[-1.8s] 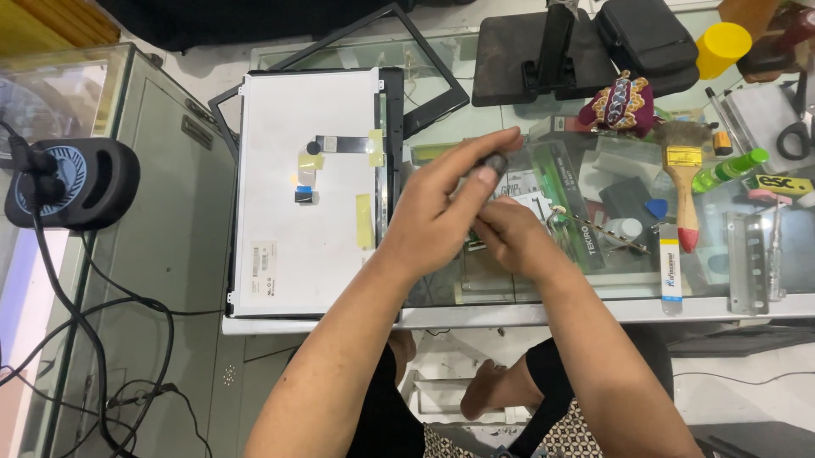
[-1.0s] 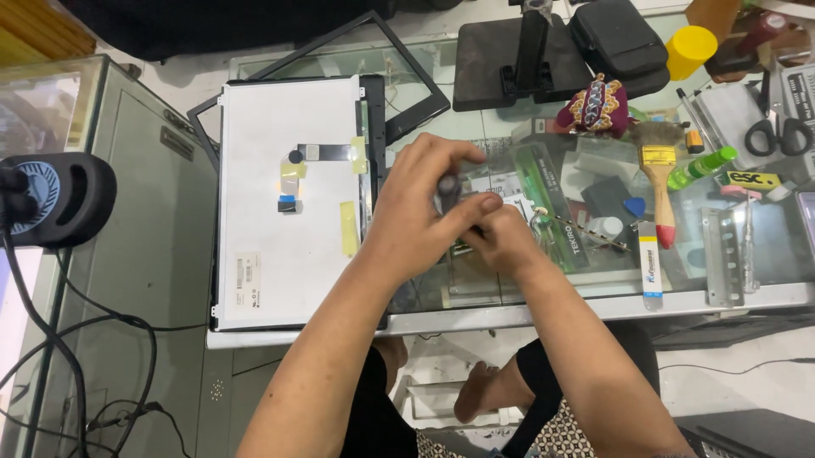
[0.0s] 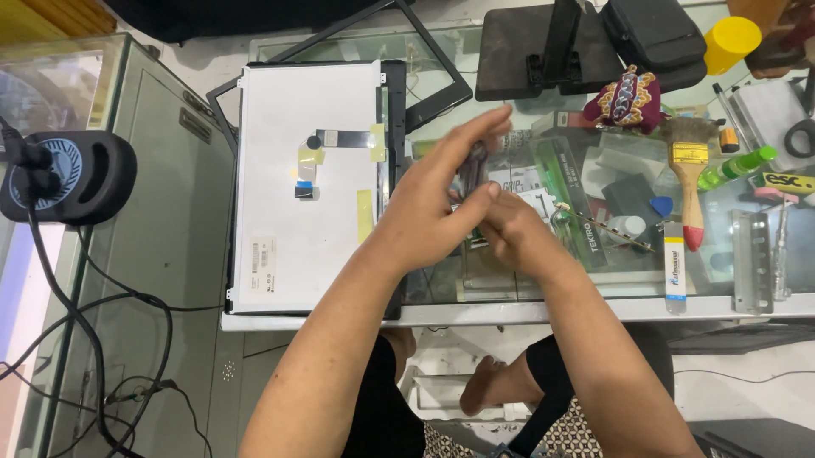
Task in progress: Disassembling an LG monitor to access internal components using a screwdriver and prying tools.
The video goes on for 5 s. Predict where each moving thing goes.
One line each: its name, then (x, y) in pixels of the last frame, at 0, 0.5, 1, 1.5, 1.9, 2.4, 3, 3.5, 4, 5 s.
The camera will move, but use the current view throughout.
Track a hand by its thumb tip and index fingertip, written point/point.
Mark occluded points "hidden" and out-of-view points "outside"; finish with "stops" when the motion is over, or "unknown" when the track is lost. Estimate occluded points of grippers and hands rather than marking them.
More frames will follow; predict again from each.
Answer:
screwdriver with gray translucent handle: (470, 178) (440, 168) (374, 150) (341, 124) (449, 206) (368, 253) (366, 253) (363, 256) (348, 265) (393, 156)
green circuit board: (488, 226) (485, 226) (489, 223) (489, 223) (489, 224) (490, 222) (491, 214) (592, 220) (728, 176) (803, 135)
long silver metal bracket: hidden (443, 226) (443, 226) (443, 226) (451, 233) (458, 229) (459, 227) (470, 220) (474, 217) (479, 224)
left hand: (492, 188)/(505, 102) (450, 151)/(443, 104) (367, 110)/(330, 64) (349, 122)/(347, 87) (452, 220)/(444, 202) (446, 247)/(444, 211) (446, 245)/(447, 206) (448, 251)/(444, 207) (457, 244)/(441, 205) (415, 146)/(389, 163)
right hand: (474, 215)/(465, 216) (466, 227)/(467, 221) (506, 177)/(505, 175) (514, 168)/(505, 155) (497, 241)/(519, 206) (502, 230)/(522, 226) (511, 217)/(527, 218) (594, 216)/(593, 206) (708, 173)/(685, 150) (800, 104)/(790, 96)

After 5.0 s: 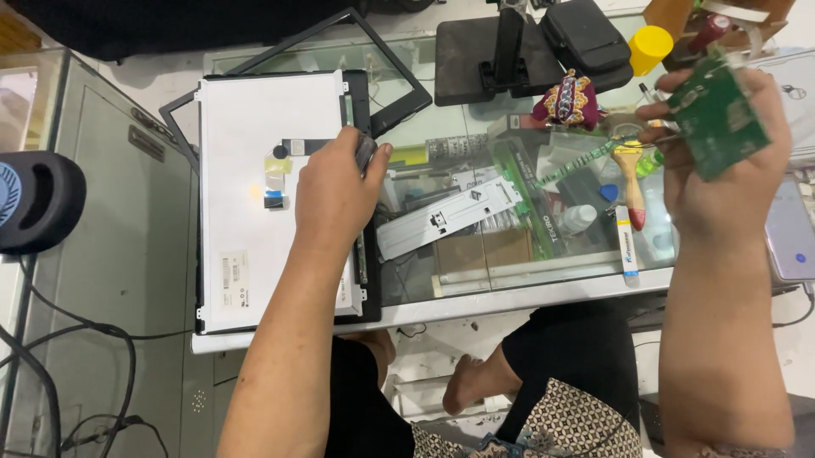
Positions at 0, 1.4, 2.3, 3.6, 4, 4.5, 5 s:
screwdriver with gray translucent handle: (363, 158) (354, 190) (375, 175) (513, 246) (524, 244) stops
green circuit board: (716, 117) (552, 198) (541, 202) stops
left hand: (384, 147)/(359, 165) (373, 144)/(367, 140) (397, 156)/(386, 149) (283, 140)/(289, 138) (230, 162)/(233, 157) (210, 173)/(220, 185) (448, 248)/(439, 201)
right hand: (711, 91)/(702, 84) (481, 182)/(476, 176) (642, 208)/(635, 199) (520, 260)/(512, 232) (521, 261)/(520, 227) (506, 259)/(502, 236) (538, 209)/(542, 177)

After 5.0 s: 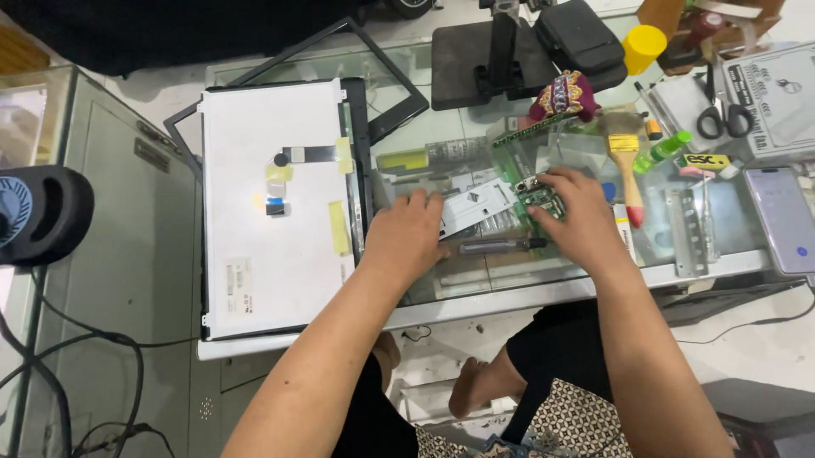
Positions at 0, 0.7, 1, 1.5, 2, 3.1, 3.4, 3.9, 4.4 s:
long silver metal bracket: (453, 214) (438, 182) (297, 97) (214, 111) (239, 100) (284, 109) (371, 168) (429, 240) (285, 225)
left hand: (445, 250)/(436, 204) (416, 192)/(416, 188) (296, 143)/(305, 132) (223, 145)/(229, 138) (242, 142)/(245, 133) (277, 146)/(287, 141) (367, 181)/(364, 168) (405, 213)/(400, 197) (218, 194)/(207, 209)
right hand: (534, 210)/(538, 178) (536, 212)/(555, 168) (531, 206)/(541, 175) (490, 210)/(489, 206) (505, 275)/(497, 258) (718, 183)/(715, 172) (499, 261)/(486, 246) (447, 273)/(437, 260) (317, 233)/(325, 221)

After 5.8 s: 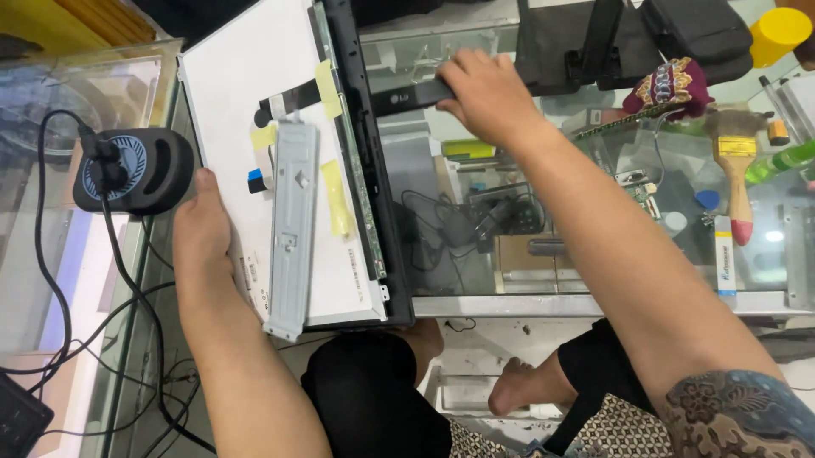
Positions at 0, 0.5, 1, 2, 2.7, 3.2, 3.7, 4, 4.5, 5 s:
white LCD panel in black housing: (290, 172) (308, 198) (372, 152) (378, 151) stops
black LG monitor bezel: (410, 64) (439, 32) outside (493, 83) outside outside (59, 153) (67, 152) (64, 150) (90, 136)
left hand: (202, 172)/(231, 201) (222, 193)/(237, 224) (292, 126)/(292, 155) (201, 122)/(302, 121) outside outside (38, 228)/(47, 240) (69, 231)/(82, 251) (52, 237)/(88, 258) (73, 221)/(100, 241)

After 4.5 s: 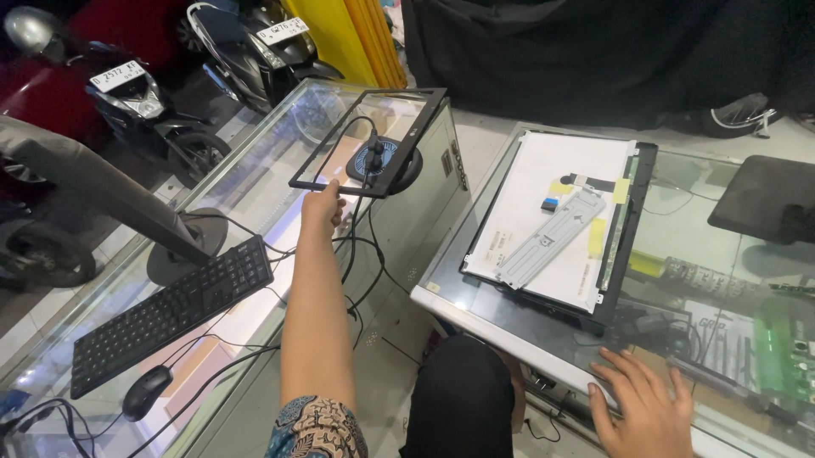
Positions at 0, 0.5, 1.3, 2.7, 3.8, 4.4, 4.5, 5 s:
black LG monitor bezel: (371, 140) (378, 138) (421, 146) stops
left hand: (334, 183)/(342, 203) (340, 180)/(344, 199) (576, 303)/(576, 306) (590, 330)/(581, 333) (570, 331)/(571, 330) (571, 335)/(570, 333) (569, 338)/(569, 335) (573, 346)/(571, 347)
right hand: (594, 390)/(593, 370) (588, 378)/(590, 363) outside outside outside outside outside outside

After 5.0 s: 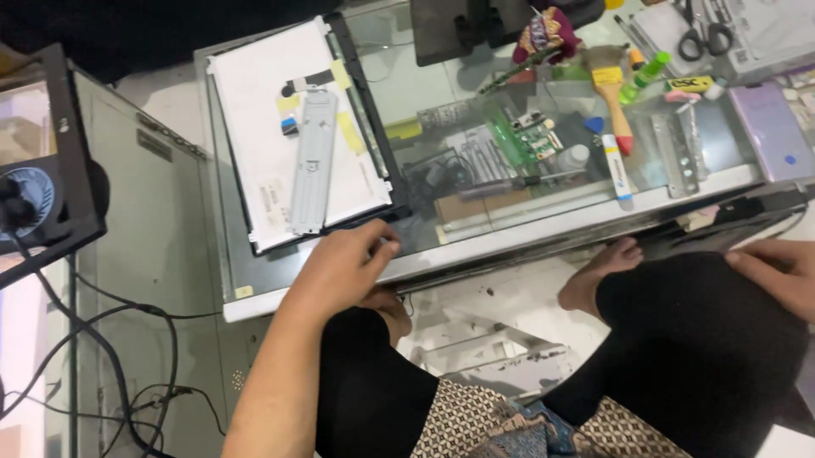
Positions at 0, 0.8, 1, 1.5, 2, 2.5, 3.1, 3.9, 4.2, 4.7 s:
screwdriver with gray translucent handle: (509, 184) (509, 184) (509, 184) (509, 184) (509, 184) (512, 185) outside (652, 120) (650, 120) (666, 101)
left hand: (394, 248)/(394, 248) (334, 156)/(334, 153) (367, 153)/(364, 150) (453, 194)/(447, 191) (454, 200)/(450, 195) (449, 194)/(447, 193) (466, 201)/(465, 199) (464, 220)/(463, 212) (466, 223)/(465, 215) (467, 225)/(469, 217)
right hand: (730, 255)/(724, 261) (515, 196)/(513, 174) (515, 201)/(509, 181) (516, 201)/(511, 181) (521, 200)/(514, 184) (519, 196)/(512, 183) (741, 16)/(739, 11) (646, 98)/(662, 83) (652, 94)/(664, 87) (697, 64)/(694, 46)

